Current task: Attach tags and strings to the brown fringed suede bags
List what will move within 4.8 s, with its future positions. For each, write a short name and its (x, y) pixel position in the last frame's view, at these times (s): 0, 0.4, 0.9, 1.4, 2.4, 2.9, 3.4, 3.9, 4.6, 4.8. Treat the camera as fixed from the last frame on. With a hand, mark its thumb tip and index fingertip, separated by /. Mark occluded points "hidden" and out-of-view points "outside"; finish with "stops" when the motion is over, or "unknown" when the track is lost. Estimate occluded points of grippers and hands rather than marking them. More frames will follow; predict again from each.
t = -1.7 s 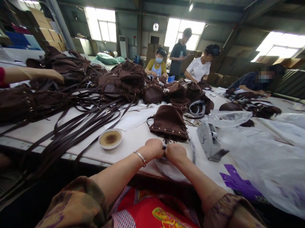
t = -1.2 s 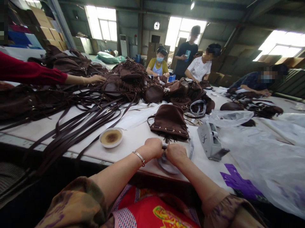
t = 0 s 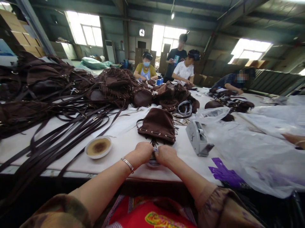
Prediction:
strap coil wrapped in white tissue: (155, 156) (154, 159) (155, 156) (157, 157) (158, 157) (156, 156) (155, 147) (157, 146) (158, 147) (159, 148)
small tan paper strip: hidden hidden hidden hidden hidden hidden hidden (179, 148) (178, 156) (178, 158)
left hand: (150, 155)/(149, 153) (151, 152)/(149, 152) (155, 165)/(158, 163) (157, 165)/(158, 166) (153, 165)/(159, 167) (152, 160)/(157, 160) (151, 151)/(154, 152) (151, 151)/(157, 151) (157, 154)/(159, 155) (157, 155)/(159, 156)
right hand: (156, 153)/(159, 153) (157, 153)/(159, 155) (158, 152)/(161, 155) (161, 165)/(159, 162) (173, 146)/(173, 148) (163, 139)/(163, 136) (180, 122)/(177, 123) (173, 153)/(172, 157) (184, 160)/(185, 160) (185, 161)/(185, 164)

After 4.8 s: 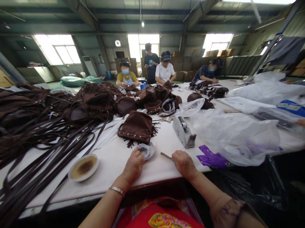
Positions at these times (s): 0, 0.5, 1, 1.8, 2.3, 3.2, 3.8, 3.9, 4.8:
strap coil wrapped in white tissue: (145, 151) (148, 148) (148, 151) (150, 151) (150, 152) (144, 155) (144, 158) (144, 158) (144, 155)
small tan paper strip: (166, 156) (166, 153) (156, 158) (153, 156) hidden hidden hidden hidden hidden
left hand: (144, 159)/(147, 159) (147, 154)/(146, 157) (147, 147)/(146, 151) (150, 147)/(148, 152) (153, 152)/(152, 156) (147, 161)/(147, 165) stops
right hand: (173, 157)/(174, 160) (171, 156)/(172, 162) (158, 158)/(160, 165) (159, 159)/(157, 163) (153, 153)/(154, 157) (148, 156)/(146, 161) (146, 154)/(143, 154) (146, 154)/(143, 155) (147, 158)/(147, 161)

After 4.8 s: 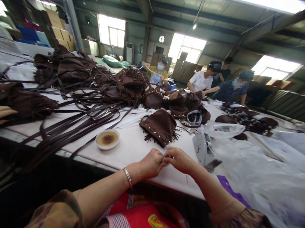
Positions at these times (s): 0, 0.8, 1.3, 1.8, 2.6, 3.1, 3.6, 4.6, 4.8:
strap coil wrapped in white tissue: (164, 155) (178, 155) (187, 154) (187, 154) (183, 150) (174, 150) (179, 151) (198, 157) (196, 155)
left hand: (167, 164)/(165, 168) (167, 163)/(163, 167) (166, 159)/(164, 162) (165, 159)/(165, 159) (167, 159)/(167, 161) (164, 161)/(164, 162) (166, 160)/(166, 163) (171, 154)/(170, 156) (172, 154)/(171, 158)
right hand: (166, 159)/(166, 162) (172, 168)/(166, 158) (215, 155)/(213, 150) (223, 157)/(221, 158) (177, 162)/(176, 169) (168, 158)/(169, 167) (168, 157)/(170, 165) (174, 156)/(171, 161) (170, 158)/(169, 162)

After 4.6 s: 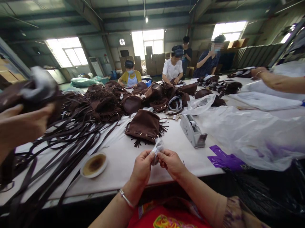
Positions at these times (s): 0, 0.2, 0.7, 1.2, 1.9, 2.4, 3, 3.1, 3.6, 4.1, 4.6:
brown fringed suede bag: (144, 126) (144, 126) (144, 126) (145, 121) (146, 113) (153, 129) (160, 138) (161, 139) (156, 137) (157, 135) (159, 137)
strap coil wrapped in white tissue: (157, 152) (156, 152) (162, 155) (167, 154) (135, 148) (115, 144) stops
left hand: (155, 152)/(156, 154) (155, 153)/(157, 156) (148, 152)/(148, 145) unknown
right hand: (158, 153)/(159, 158) (157, 156)/(159, 160) (173, 151)/(173, 149) (172, 148)/(173, 143) (167, 134)/(173, 125) (170, 142)/(167, 142) (169, 150)/(170, 150) (169, 142)/(169, 143) (167, 128)/(169, 125) (154, 140)/(155, 137) (178, 135)/(181, 135)

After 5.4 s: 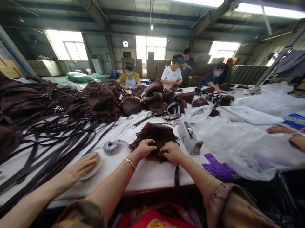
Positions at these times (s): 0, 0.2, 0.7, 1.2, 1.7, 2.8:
brown strap with metal buckle: (177, 176) (177, 176) (177, 176) (178, 175) (169, 177) (146, 183)
left hand: (156, 148)/(157, 146) (156, 148)/(156, 146) (156, 149)/(157, 147) (165, 170)/(166, 167) (168, 187)/(165, 170) (139, 184)/(142, 187)
right hand: (163, 155)/(160, 152) (171, 152)/(170, 152) (165, 160)/(164, 161) (179, 175)/(182, 181) (172, 161)/(174, 166) (143, 187)/(144, 189)

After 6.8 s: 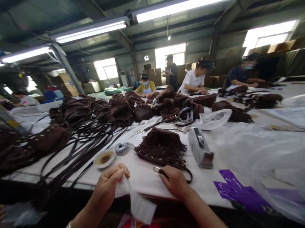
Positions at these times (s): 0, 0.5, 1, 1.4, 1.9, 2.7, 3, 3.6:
brown strap with metal buckle: (162, 172) (149, 162) (138, 167) (139, 165) (145, 170) (146, 175) (145, 176) (145, 181)
white tissue paper strip: (137, 201) (127, 179) (126, 204) (128, 193) (127, 187) (128, 187) (125, 189) (120, 196)
left hand: (125, 171)/(127, 178) (128, 170)/(131, 163) (133, 187)/(132, 196) (139, 173)/(141, 182) (135, 180)/(135, 186) (136, 182)/(139, 187) (135, 183)/(139, 187) (139, 183)/(140, 191)
right hand: (162, 175)/(161, 174) (148, 166)/(150, 168) (138, 171)/(139, 173) (139, 170)/(138, 170) (145, 173)/(145, 174) (148, 177)/(147, 182) (146, 179)/(142, 178) (145, 186)/(143, 185)

